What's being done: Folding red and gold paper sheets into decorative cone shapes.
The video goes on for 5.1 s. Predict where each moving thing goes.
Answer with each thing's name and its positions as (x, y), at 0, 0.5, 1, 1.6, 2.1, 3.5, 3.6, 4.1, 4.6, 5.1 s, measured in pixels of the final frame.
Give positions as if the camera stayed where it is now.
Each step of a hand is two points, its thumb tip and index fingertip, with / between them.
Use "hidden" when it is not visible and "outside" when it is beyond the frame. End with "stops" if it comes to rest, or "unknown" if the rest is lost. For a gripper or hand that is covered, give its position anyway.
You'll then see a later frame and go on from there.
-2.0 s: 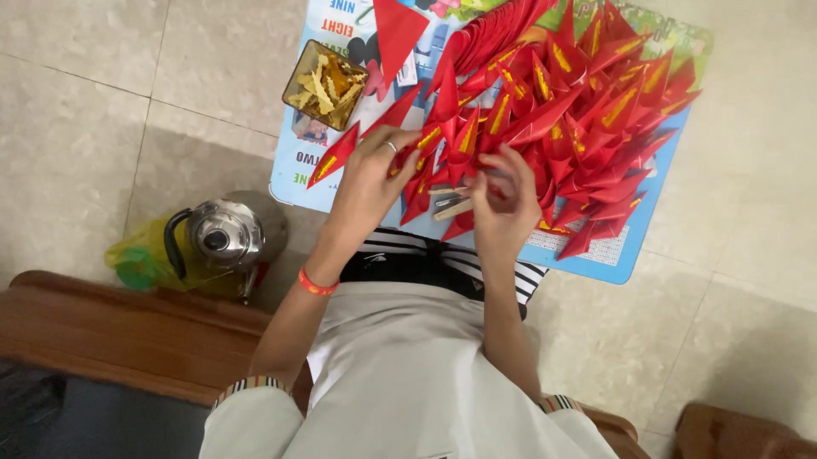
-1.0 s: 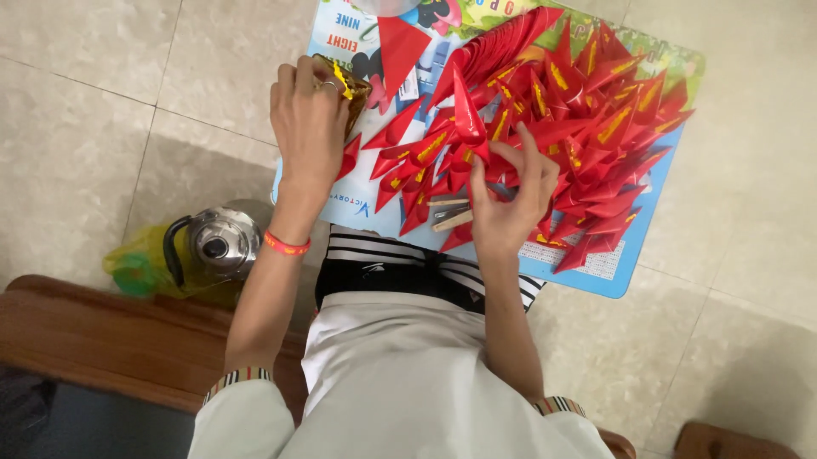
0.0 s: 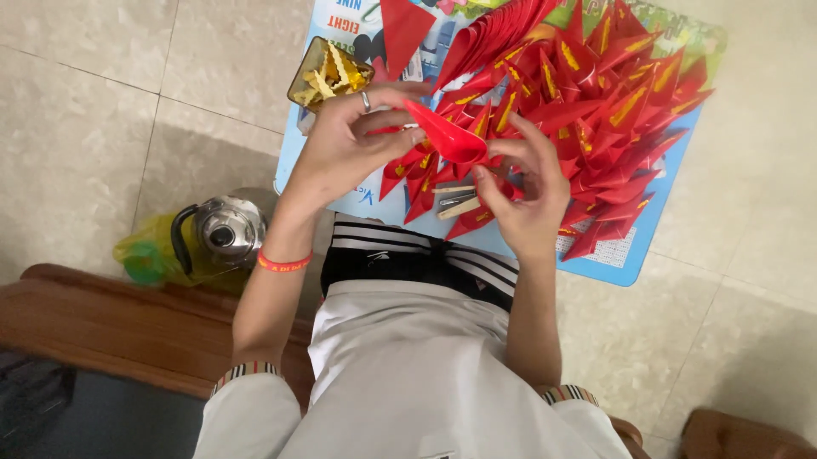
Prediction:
red paper cone: (449, 136) (450, 163) (456, 160) (464, 160) (462, 163) (471, 167) (472, 168) (469, 170) (468, 169) (464, 177)
gold foil strip: (404, 126) (447, 164) (439, 155) (446, 158) (452, 160) (453, 165) (452, 165) (455, 167) (450, 167) (448, 175)
left hand: (416, 138)/(417, 117) (428, 162)/(429, 145) (422, 151)/(429, 133) (437, 161)/(447, 143) (432, 157)/(446, 144) (435, 172)/(444, 157) (433, 172)/(443, 159) (434, 170)/(441, 158) (428, 175)/(444, 160) (434, 178)/(447, 164)
right hand: (475, 169)/(516, 117) (473, 181)/(510, 123) (467, 189)/(506, 115) (472, 170)/(509, 105) (472, 164)/(497, 107) (465, 169)/(481, 114) (464, 172)/(481, 114) (467, 174)/(484, 114) (465, 176)/(481, 117) (458, 184)/(483, 118)

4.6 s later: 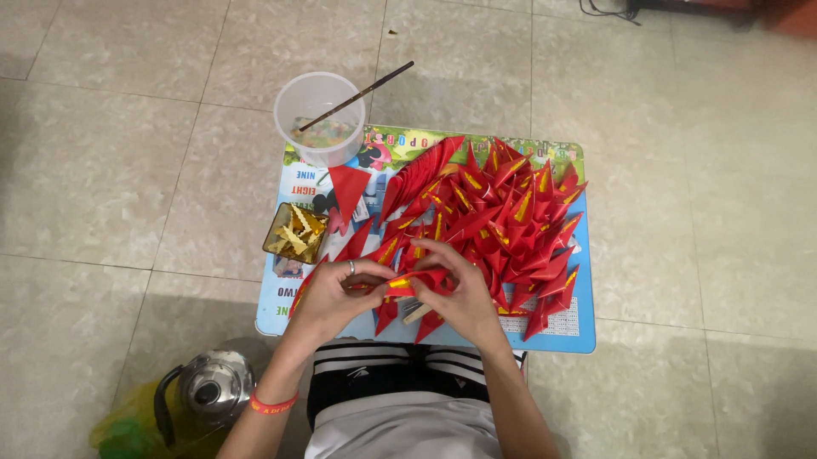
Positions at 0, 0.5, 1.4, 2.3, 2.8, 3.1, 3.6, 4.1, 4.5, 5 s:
red paper cone: (414, 282) (412, 288) (411, 286) (421, 277) (431, 270) (430, 268) (434, 259) (437, 264) (439, 269) (437, 284)
gold foil strip: (400, 283) (399, 289) (398, 287) (409, 281) (419, 276) (419, 274) (425, 266) (430, 270) (435, 272) (428, 288)
left hand: (384, 293)/(395, 279) (389, 294)/(397, 281) (387, 294)/(396, 279) (392, 286)/(403, 275) (400, 290)/(408, 274) (397, 287)/(406, 273) (406, 284)/(409, 266) (409, 288)/(415, 271) (411, 291)/(418, 274) (406, 294)/(415, 282)
right hand: (412, 287)/(412, 242) (409, 295)/(413, 243) (407, 290)/(411, 246) (417, 284)/(426, 231) (421, 277)/(438, 230) (424, 278)/(446, 228) (427, 304)/(430, 284) (429, 301)/(428, 283) (429, 305)/(427, 285) (441, 303)/(445, 259)

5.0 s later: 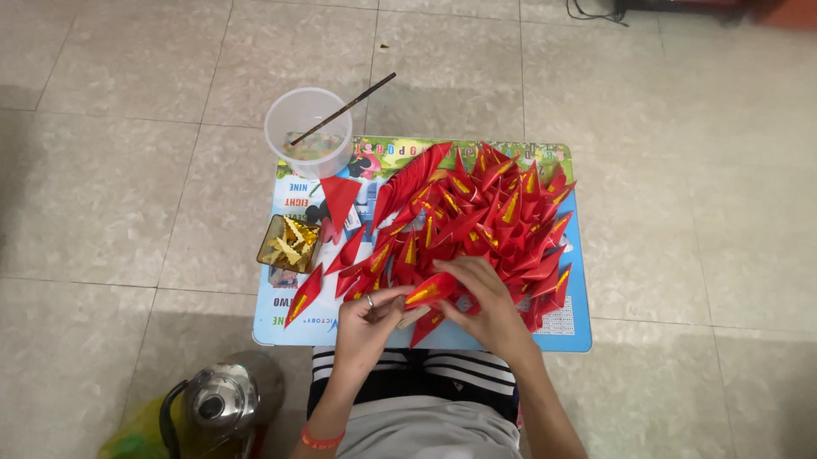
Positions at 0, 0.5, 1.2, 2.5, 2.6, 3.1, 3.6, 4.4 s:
left hand: (403, 301)/(411, 289) (405, 302)/(402, 278) (399, 303)/(395, 280) (411, 306)/(409, 289) (408, 305)/(406, 289) (377, 279)/(375, 259) stops
right hand: (435, 308)/(437, 263) (449, 293)/(448, 263) (445, 291)/(440, 257) (443, 289)/(439, 274) (444, 287)/(440, 273) (445, 285)/(444, 274) (452, 285)/(451, 273) (460, 286)/(458, 272)

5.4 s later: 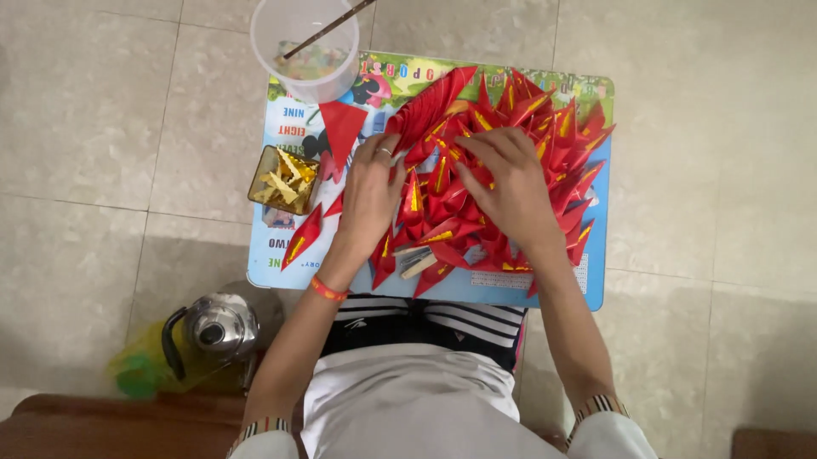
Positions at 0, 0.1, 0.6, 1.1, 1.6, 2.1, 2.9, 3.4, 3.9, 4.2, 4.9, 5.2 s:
red paper cone: hidden hidden (409, 135) (371, 137) (360, 132) (292, 163) (278, 191) (286, 191) (357, 163) (369, 175) (362, 185) (359, 179)
left hand: (399, 162)/(394, 136) (400, 149)/(391, 126) (407, 147)/(395, 140) (374, 173)/(382, 160) (349, 183)/(316, 135) (287, 209)/(277, 184) (250, 221)/(253, 204) (249, 210)/(253, 193) (303, 161)/(319, 135) (334, 167)/(353, 150) (314, 166)/(334, 153) (306, 163)/(330, 150)
right hand: (461, 167)/(461, 139) (454, 157)/(453, 134) (430, 157)/(431, 137) (405, 180)/(396, 152) (375, 173)/(377, 161) (305, 106)/(308, 98) (276, 71)/(325, 85) (320, 47)/(333, 65) (470, 179)/(406, 147) (431, 240)/(389, 189) (454, 262)/(410, 214) (470, 265)/(430, 219)

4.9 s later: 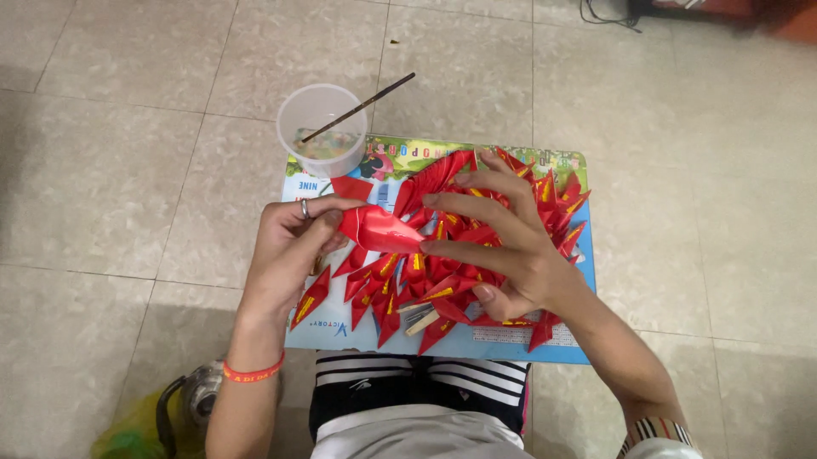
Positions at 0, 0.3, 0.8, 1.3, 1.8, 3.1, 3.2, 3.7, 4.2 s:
red paper cone: (380, 231) (378, 227) (402, 227) (422, 235) (427, 240) (371, 237) (378, 238) (415, 240) (415, 246)
left hand: (339, 216)/(357, 205) (333, 213)/(353, 202) (352, 230)/(370, 211) (358, 247)/(381, 225) (382, 245)/(391, 230) (350, 277)/(339, 253) (357, 278)/(346, 255) (304, 218)/(290, 211) (305, 221)/(301, 218)
right hand: (470, 284)/(428, 249) (483, 286)/(446, 251) (437, 254)/(448, 195) (457, 246)/(469, 194) (460, 255)/(470, 198) (360, 275)/(397, 219) (371, 269)/(416, 217) (426, 270)/(459, 221) (426, 274)/(459, 226)

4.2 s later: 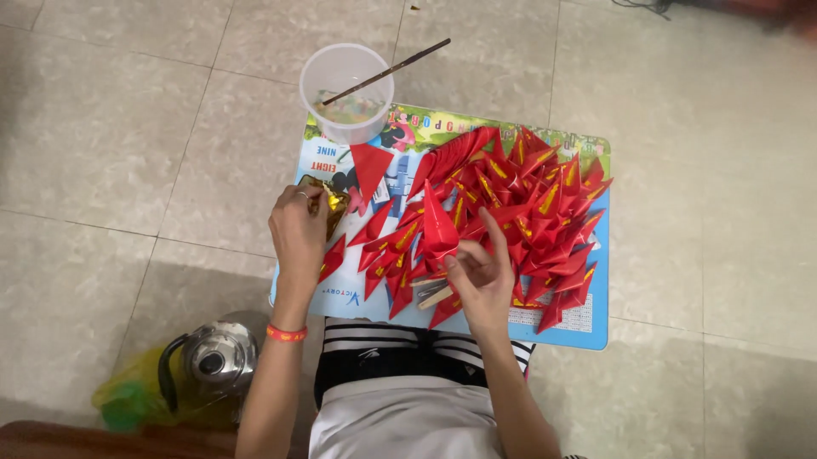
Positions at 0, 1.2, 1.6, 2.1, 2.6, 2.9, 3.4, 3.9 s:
red paper cone: (438, 229) (441, 230) (444, 235) (445, 239) (446, 239) (452, 244) (455, 248) (461, 246)
gold foil strip: (332, 198) (429, 236) (430, 228) (434, 238) (441, 241) (438, 243) (441, 244) (447, 243)
left hand: (323, 194)/(319, 191) (415, 228)/(410, 216) (414, 220)/(409, 205) (428, 233)/(427, 206) (433, 241)/(438, 216) (426, 246)/(437, 221) (427, 245)/(438, 223) (430, 241)/(443, 223)
right hand: (448, 260)/(484, 213) (466, 258)/(489, 187) (467, 257)/(491, 181) (441, 243)/(466, 174) (449, 246)/(462, 181) (449, 251)/(461, 188) (450, 253)/(458, 189) (456, 252)/(461, 190)

